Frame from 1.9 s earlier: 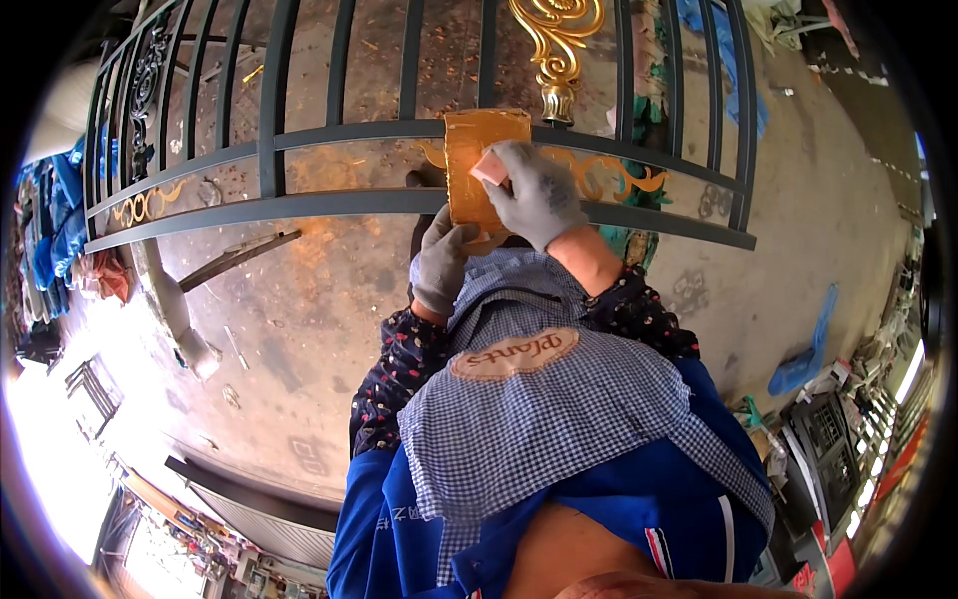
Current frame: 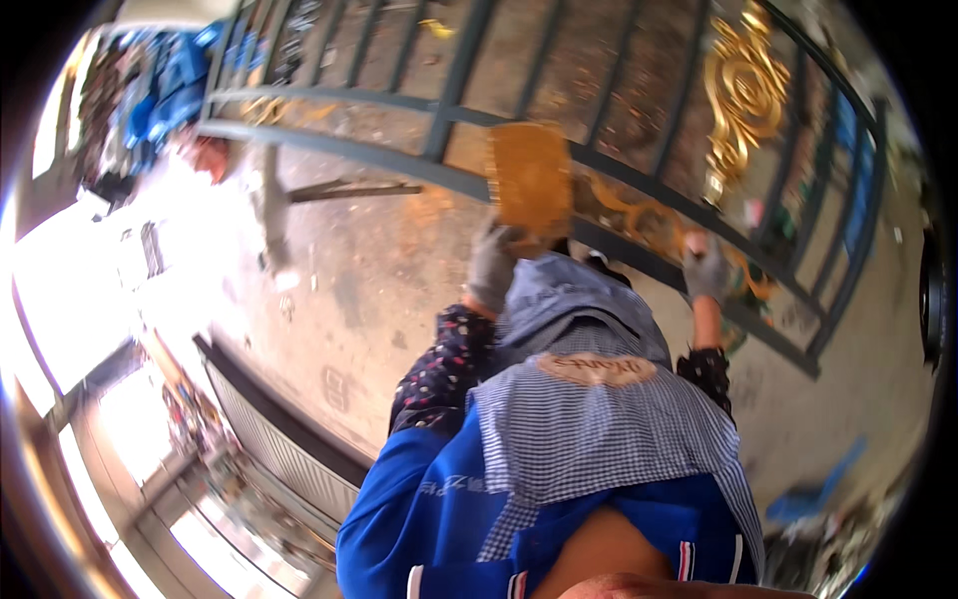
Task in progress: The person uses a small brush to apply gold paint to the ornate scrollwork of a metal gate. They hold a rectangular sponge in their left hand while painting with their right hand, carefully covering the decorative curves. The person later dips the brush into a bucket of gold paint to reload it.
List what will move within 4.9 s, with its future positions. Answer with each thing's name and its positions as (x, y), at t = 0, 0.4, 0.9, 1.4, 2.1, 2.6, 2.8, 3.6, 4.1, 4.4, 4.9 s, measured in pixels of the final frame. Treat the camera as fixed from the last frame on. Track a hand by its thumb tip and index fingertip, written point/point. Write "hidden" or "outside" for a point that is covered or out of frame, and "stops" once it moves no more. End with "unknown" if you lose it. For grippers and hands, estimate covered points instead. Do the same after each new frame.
gold-paint-covered cardboard palette: (530, 183) (535, 216) (593, 168) (615, 148) (560, 137) (546, 141) (542, 142) (540, 142) (531, 147) (532, 150) (539, 147)
small pink sponge: (696, 243) (721, 242) (644, 183) (635, 182) (734, 174) (741, 169) (736, 171) (732, 166) (718, 172) (709, 154) (727, 139)
left hand: (511, 238)/(516, 220) (528, 267)/(533, 234) (568, 226)/(580, 194) (581, 198)/(595, 174) (543, 180)/(547, 164) (532, 184)/(535, 170) (530, 186)/(533, 173) (527, 185)/(532, 169) (522, 191)/(527, 177) stops
right hand: (690, 243)/(704, 236) (713, 245)/(721, 231) (634, 193)/(653, 167) (632, 190)/(640, 171) (734, 177)/(744, 167) (738, 174)/(743, 170) (735, 178)/(739, 170) (738, 172)/(744, 164) (725, 171)/(721, 165) (722, 158)/(715, 150) (728, 145)/(730, 136)

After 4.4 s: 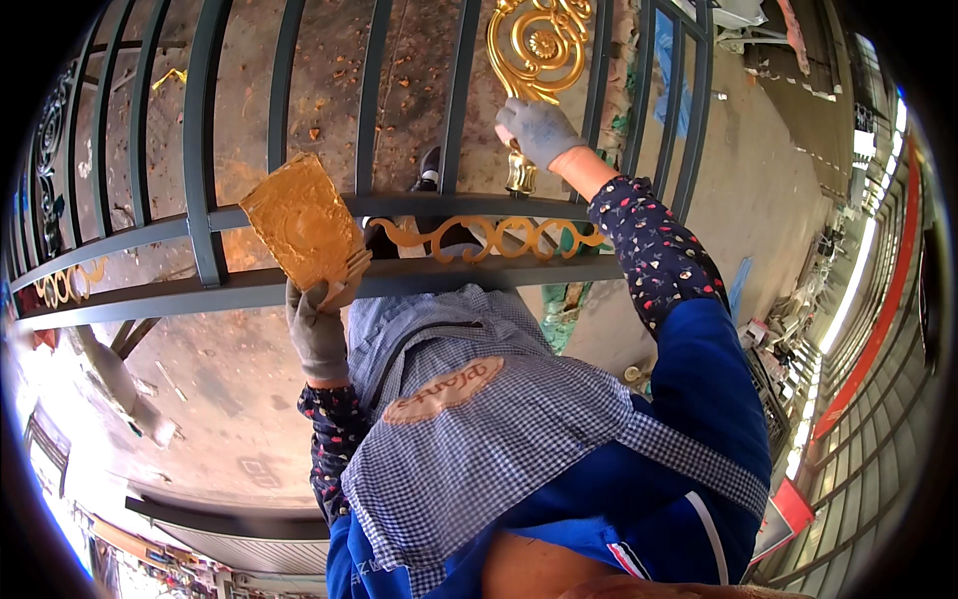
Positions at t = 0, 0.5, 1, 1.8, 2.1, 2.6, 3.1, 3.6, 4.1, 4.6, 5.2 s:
gold-paint-covered cardboard palette: (305, 225) (311, 220) (312, 218) (323, 215) (327, 212) (334, 215) (330, 219) (325, 222) (363, 188) (398, 175) (345, 202)
small pink sponge: (504, 132) (524, 108) (507, 108) (519, 115) (518, 124) (538, 67) outside (478, 62) (471, 112) (402, 197) outside
left hand: (315, 285)/(310, 257) (320, 283)/(317, 254) (320, 282)/(318, 253) (329, 279)/(327, 249) (333, 279)/(331, 249) (338, 279)/(333, 247) (340, 281)/(335, 252) (336, 281)/(330, 252) (357, 256)/(358, 221) (385, 244)/(389, 211) (349, 262)/(347, 236)
right hand: (520, 132)/(511, 125) (525, 115)/(526, 103) (516, 119)/(519, 106) (526, 116)/(532, 107) (525, 129)/(534, 121) (531, 72)/(543, 63) outside (484, 62)/(488, 57) (461, 132)/(468, 102) (402, 202)/(402, 176) outside

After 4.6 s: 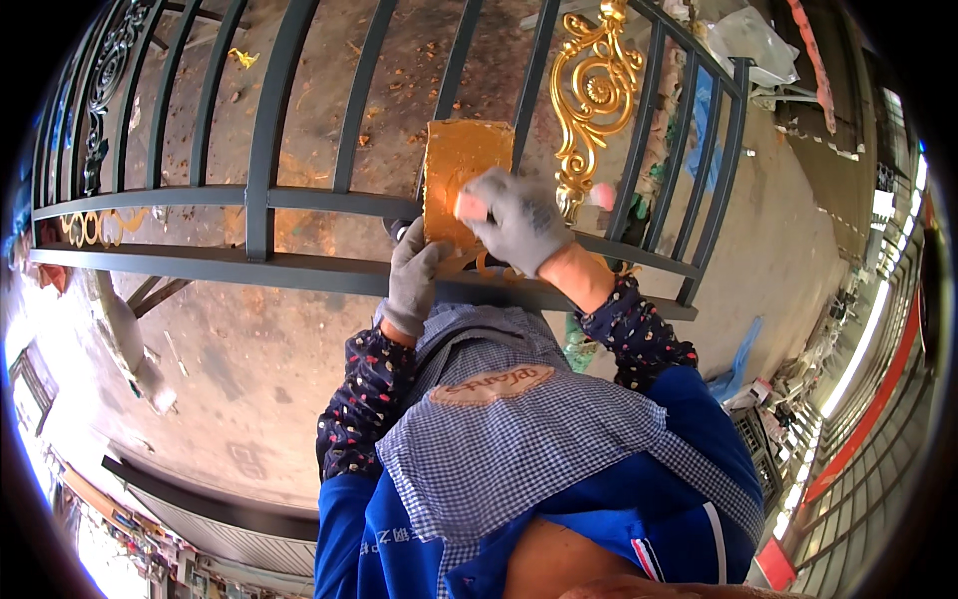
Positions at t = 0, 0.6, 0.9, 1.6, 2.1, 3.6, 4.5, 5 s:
gold-paint-covered cardboard palette: (464, 187) (408, 204) (394, 212) (386, 214) (381, 217) (379, 215) (384, 214) (387, 213)
small pink sponge: (472, 205) (599, 39) (571, 33) (572, 36) (572, 18) (562, 38) (561, 125) (574, 117)
left hand: (444, 246)/(450, 218) (404, 259)/(405, 235) (399, 263)/(397, 241) stops
right hand: (471, 210)/(474, 186) (585, 45)/(601, 41) (575, 39)/(576, 26) (578, 40)/(565, 27) (569, 21)/(576, 16) (566, 45)/(565, 34) (561, 127)/(563, 117) (572, 122)/(579, 113)

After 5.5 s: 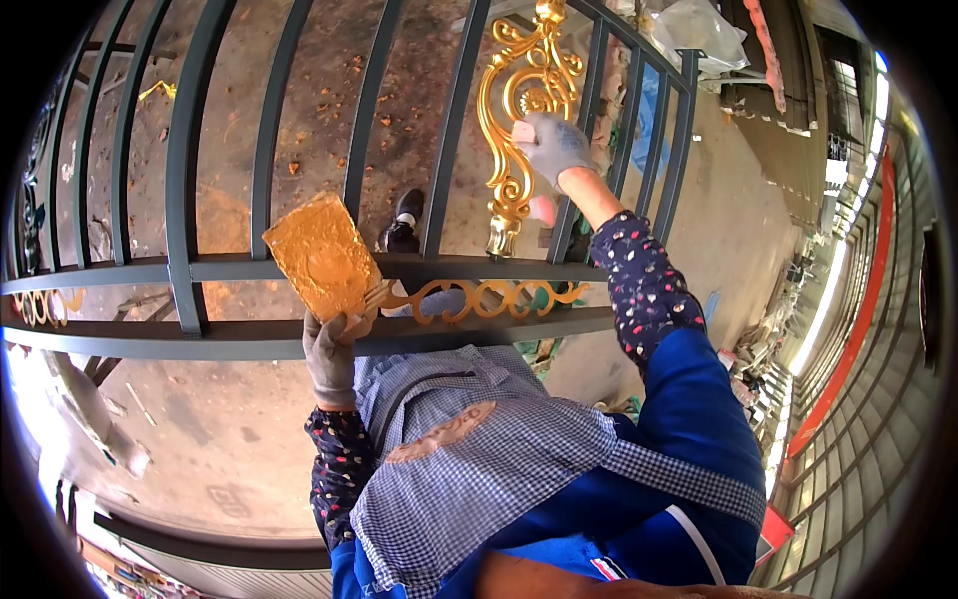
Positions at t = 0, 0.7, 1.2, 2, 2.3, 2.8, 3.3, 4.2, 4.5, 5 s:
gold-paint-covered cardboard palette: (325, 262) (333, 253) (337, 253) (328, 249) (328, 260) (347, 264) (336, 266) (314, 278) (322, 274) (324, 262)
small pink sponge: (522, 133) (510, 197) (504, 197) (505, 218) (464, 216) (343, 246) (441, 246) (477, 193) (474, 194) (467, 187)
right hand: (521, 140)/(525, 128) (506, 205)/(509, 191) (506, 203)/(503, 191) (509, 226)/(508, 211) (477, 225)/(471, 222) (343, 261)/(342, 232) (438, 255)/(444, 238) (470, 193)/(481, 184) (468, 196)/(477, 191) (463, 196)/(464, 194)

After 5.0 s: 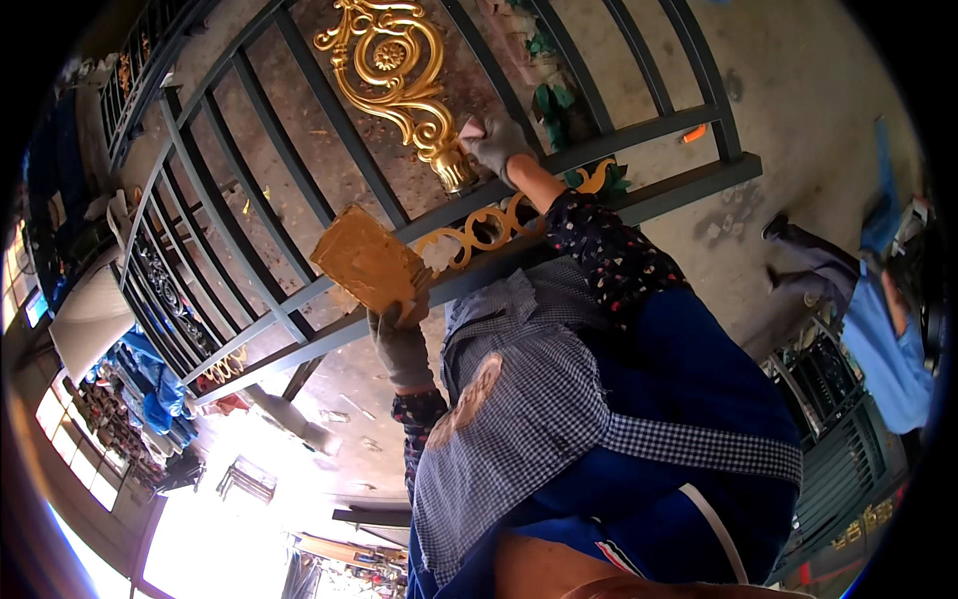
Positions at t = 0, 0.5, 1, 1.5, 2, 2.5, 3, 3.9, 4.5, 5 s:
gold-paint-covered cardboard palette: (371, 265) (373, 263) (374, 264) (367, 283) (366, 290) (365, 301) (379, 311) (345, 447) (309, 466) (247, 442)
small pink sponge: (472, 130) (474, 148) (456, 155) (392, 23) (376, 29) (368, 24) (429, 189) (325, 421) (303, 474) (252, 456)
left hand: (398, 308)/(382, 287) (394, 308)/(385, 285) (401, 306)/(386, 285) (390, 323)/(381, 303) (391, 329)/(383, 311) (394, 333)/(384, 315) (409, 328)/(395, 314) (366, 451)/(358, 441) (323, 471)/(317, 462) (264, 454)/(259, 444)
right hand: (471, 141)/(477, 137) (468, 154)/(476, 141) (454, 156)/(460, 142) (397, 24)/(396, 14) (375, 30)/(377, 21) (377, 31)/(384, 21) (429, 198)/(427, 185) (333, 420)/(319, 420) (311, 472)/(298, 475) (259, 456)/(248, 458)

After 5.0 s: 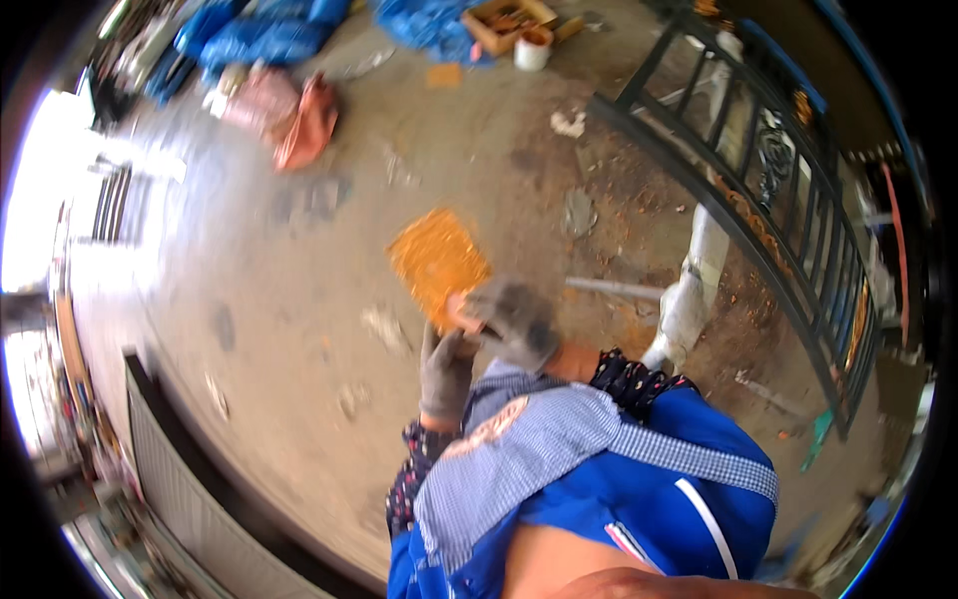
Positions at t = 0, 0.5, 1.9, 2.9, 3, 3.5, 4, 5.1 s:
gold-paint-covered cardboard palette: (440, 267) (409, 71) (487, 19) (506, 38) stops
small pink sponge: (464, 311) (405, 74) (478, 25) (497, 45) stops
small wooden-handled paint brush: hidden hidden (532, 17) (532, 38) stops
left hand: (449, 333)/(445, 302) (396, 119)/(412, 117) (471, 21)/(478, 22) (491, 43)/(499, 43) stops
right hand: (466, 330)/(461, 301) (396, 105)/(404, 81) (527, 36)/(535, 35) (540, 45)/(542, 44) (541, 47)/(541, 46) (545, 47)/(546, 47) (541, 45)/(540, 45) (535, 49)/(541, 52)

